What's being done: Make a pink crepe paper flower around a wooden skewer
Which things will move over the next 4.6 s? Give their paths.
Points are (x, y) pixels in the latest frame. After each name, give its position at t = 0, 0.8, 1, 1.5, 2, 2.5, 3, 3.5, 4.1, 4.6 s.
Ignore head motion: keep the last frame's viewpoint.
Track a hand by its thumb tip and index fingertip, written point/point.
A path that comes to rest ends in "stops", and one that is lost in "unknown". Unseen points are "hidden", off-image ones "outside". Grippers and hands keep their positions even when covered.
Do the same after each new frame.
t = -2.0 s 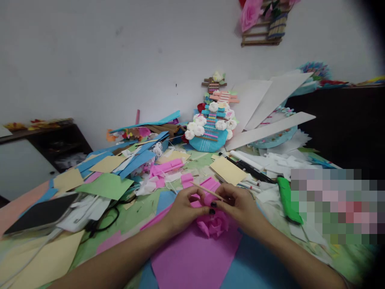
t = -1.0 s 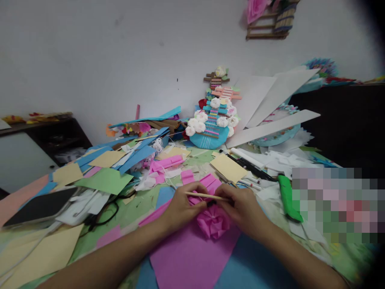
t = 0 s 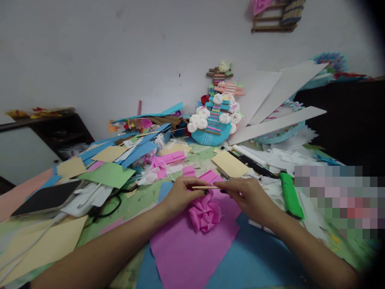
wooden skewer: (212, 188) (211, 188) (211, 187) (212, 190) (214, 192) (216, 192) (215, 192) (217, 194) (217, 195) (219, 192)
left hand: (208, 193)/(213, 187) (210, 193)/(211, 186) (210, 190)/(210, 187) (211, 193)/(213, 190) (213, 195)/(214, 189) (213, 195)/(211, 184) (213, 196)/(211, 189) (211, 199)/(213, 195) stops
right hand: (227, 188)/(213, 185) (226, 190)/(205, 188) (226, 190)/(207, 189) (219, 190)/(218, 192) (215, 191)/(224, 202) (217, 193)/(225, 199) (217, 192)/(227, 203) (217, 195)/(224, 200) (218, 196)/(226, 202) (219, 191)/(232, 204)

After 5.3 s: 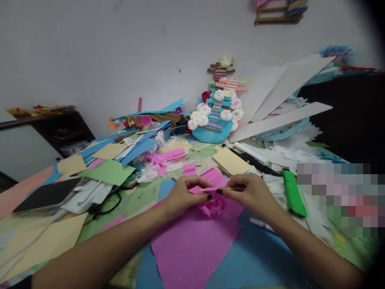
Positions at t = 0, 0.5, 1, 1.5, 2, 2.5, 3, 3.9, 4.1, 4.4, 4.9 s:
pink crepe paper flower: (211, 205) (212, 204) (209, 205) (208, 217) (205, 210) (212, 218) (211, 212) (213, 219) (215, 222) (216, 224) (214, 232)
wooden skewer: (223, 189) (222, 190) (223, 192) (218, 205) (219, 199) (217, 200) (221, 195) (221, 202) (222, 205) (221, 208) (219, 217)
left hand: (211, 198)/(213, 191) (215, 194)/(214, 193) (209, 189)/(215, 187) (212, 206)/(213, 201) (213, 192)/(210, 196) (212, 203)/(210, 204) (210, 200)/(211, 197) (211, 209)/(209, 204) (212, 212)/(210, 207) (212, 214)/(211, 210) (211, 223)/(212, 217)
right hand: (220, 189)/(227, 197) (219, 191)/(228, 198) (218, 192)/(227, 201) (214, 202)/(223, 209) (216, 197)/(223, 203) (215, 199)/(221, 204) (216, 196)/(223, 199) (218, 204)/(225, 206) (219, 209)/(226, 208) (221, 211)/(228, 209) (221, 217)/(230, 219)

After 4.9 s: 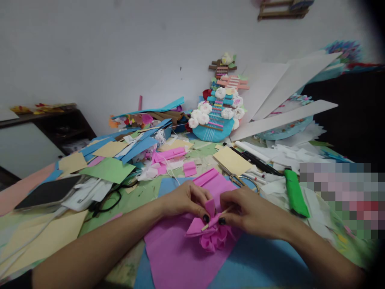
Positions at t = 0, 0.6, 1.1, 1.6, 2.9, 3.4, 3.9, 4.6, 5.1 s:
pink crepe paper flower: (214, 231) (211, 225) (210, 223) (212, 218) (214, 212) (212, 209) (209, 201) (218, 225) (212, 216)
wooden skewer: (220, 216) (219, 213) (220, 212) (222, 208) (222, 198) (223, 192) (232, 186) (230, 193) (233, 196)
left hand: (211, 223)/(212, 216) (212, 219)/(212, 212) (212, 218)/(212, 211) (215, 207)/(212, 203) (216, 195)/(211, 197) (215, 194)/(210, 193) (210, 192)/(206, 188) (215, 210)/(217, 207) (211, 202)/(212, 196)
right hand: (221, 216)/(230, 219) (222, 216)/(224, 216) (222, 218)/(227, 218) (221, 212)/(227, 212) (223, 202)/(229, 204) (221, 199)/(226, 201) (234, 168)/(242, 194) (219, 204)/(210, 198) (216, 201)/(213, 198)

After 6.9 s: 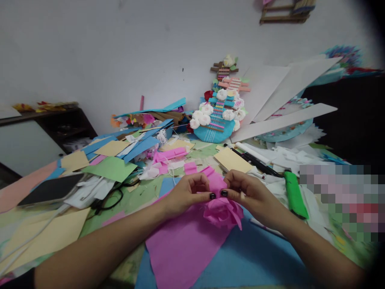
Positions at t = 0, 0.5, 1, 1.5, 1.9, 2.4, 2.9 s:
pink crepe paper flower: (223, 211) (226, 214) (222, 219) (219, 227) (223, 228) (218, 223) (219, 222)
wooden skewer: (242, 194) (244, 195) (239, 203) (222, 192) (218, 193) hidden hidden
left hand: (217, 197)/(208, 191) (220, 201)/(212, 191) (218, 193)/(216, 193) (218, 201)/(218, 200) (218, 201)/(219, 199) (211, 195)/(212, 198) (213, 189)/(213, 196)
right hand: (221, 190)/(229, 192) (222, 191)/(227, 193) (220, 195)/(224, 196) (219, 190)/(216, 190) (218, 192)/(216, 193) (224, 191)/(205, 187) (225, 191)/(209, 193)

